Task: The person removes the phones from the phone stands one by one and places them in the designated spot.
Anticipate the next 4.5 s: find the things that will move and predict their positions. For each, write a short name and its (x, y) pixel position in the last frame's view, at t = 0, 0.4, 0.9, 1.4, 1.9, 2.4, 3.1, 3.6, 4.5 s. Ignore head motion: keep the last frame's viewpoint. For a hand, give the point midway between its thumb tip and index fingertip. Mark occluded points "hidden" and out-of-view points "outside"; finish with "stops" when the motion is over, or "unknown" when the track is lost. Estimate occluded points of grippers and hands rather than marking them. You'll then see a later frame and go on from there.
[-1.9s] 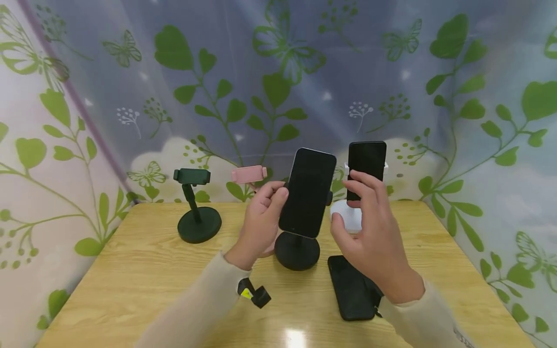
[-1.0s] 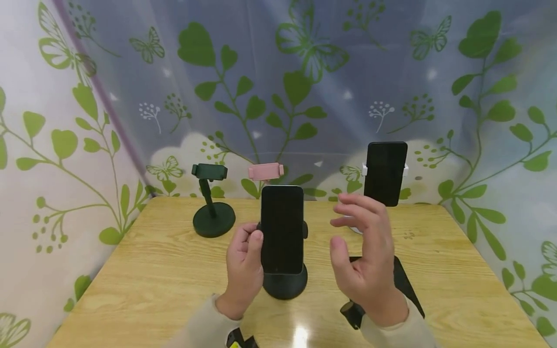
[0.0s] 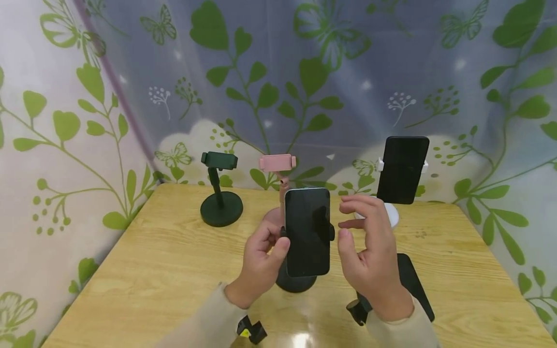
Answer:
black phone stand: (297, 279) (299, 279) (299, 278) (299, 277) (298, 277) (298, 277) (299, 278) (295, 277) (288, 272)
right hand: (340, 215) (341, 215) (342, 213) (340, 215) (337, 215) (337, 215) (344, 200) (301, 191) (290, 199)

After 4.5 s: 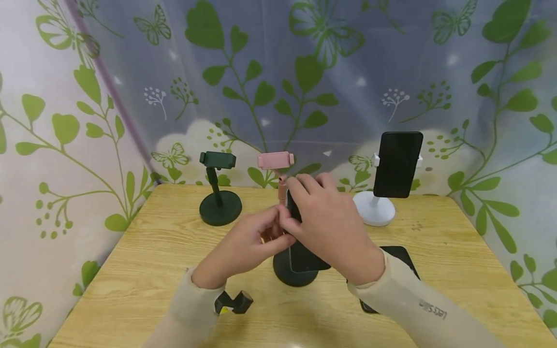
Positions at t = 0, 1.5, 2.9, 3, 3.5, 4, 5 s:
silver-edged phone with black screen: (306, 234) (310, 235) (311, 238) (311, 238) (310, 238) (308, 239) (334, 263)
black phone stand: (289, 268) (286, 264) (287, 261) (287, 261) (287, 260) (287, 259) (295, 253)
right hand: (290, 196) (290, 203) (290, 202) (290, 202) (292, 204) (294, 206) (316, 228)

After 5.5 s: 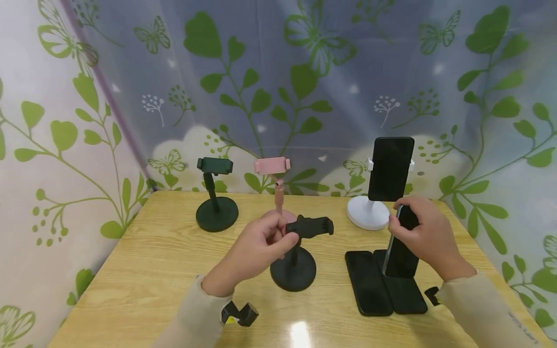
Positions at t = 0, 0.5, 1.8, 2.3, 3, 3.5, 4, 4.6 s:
silver-edged phone with black screen: (403, 244) (439, 272) hidden (433, 282) (428, 282) (434, 281) stops
right hand: (388, 211) (410, 242) unknown

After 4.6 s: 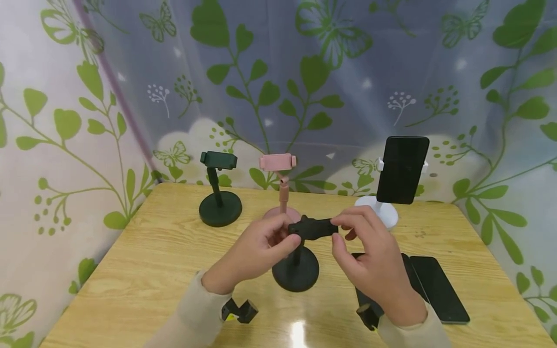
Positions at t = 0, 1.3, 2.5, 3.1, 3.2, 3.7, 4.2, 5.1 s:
black phone stand: (298, 255) (316, 253) (338, 204) (338, 202) (343, 196) stops
left hand: (297, 237) (309, 234) (327, 182) (328, 182) (329, 187) (361, 221) (379, 180) (393, 173)
right hand: (331, 228) (371, 214) (366, 220) (355, 225) (354, 226) (355, 236) (421, 239) (409, 255)

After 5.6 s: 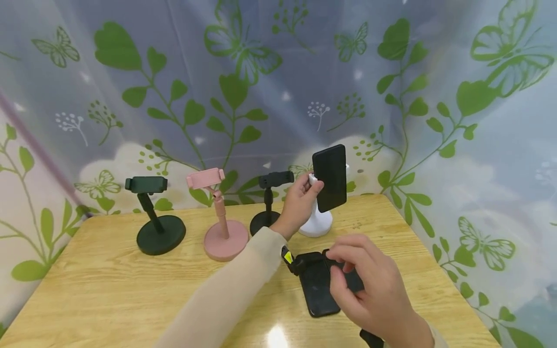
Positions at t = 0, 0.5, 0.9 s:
black phone: (331, 178) (337, 178) (299, 202)
white phone stand: (316, 214) (340, 228) (269, 299)
left hand: (319, 177) (319, 176) (288, 190)
right hand: (331, 256) (348, 269) (341, 286)

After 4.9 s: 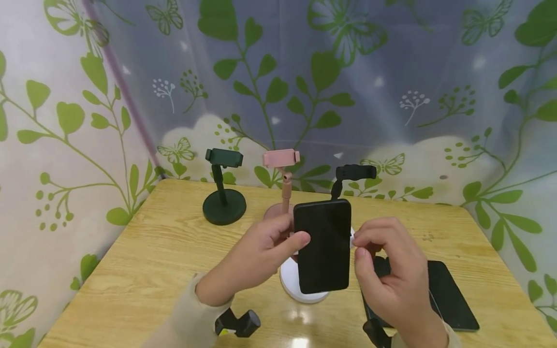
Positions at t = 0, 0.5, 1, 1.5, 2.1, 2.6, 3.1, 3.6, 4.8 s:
left hand: (306, 237) (293, 242) (298, 243) (300, 241) (300, 248) (301, 248) (303, 246) (301, 245) (302, 238)
right hand: (355, 241) (359, 237) (357, 231) (355, 230) (339, 215) (319, 200) (302, 212) (305, 220) (312, 216)

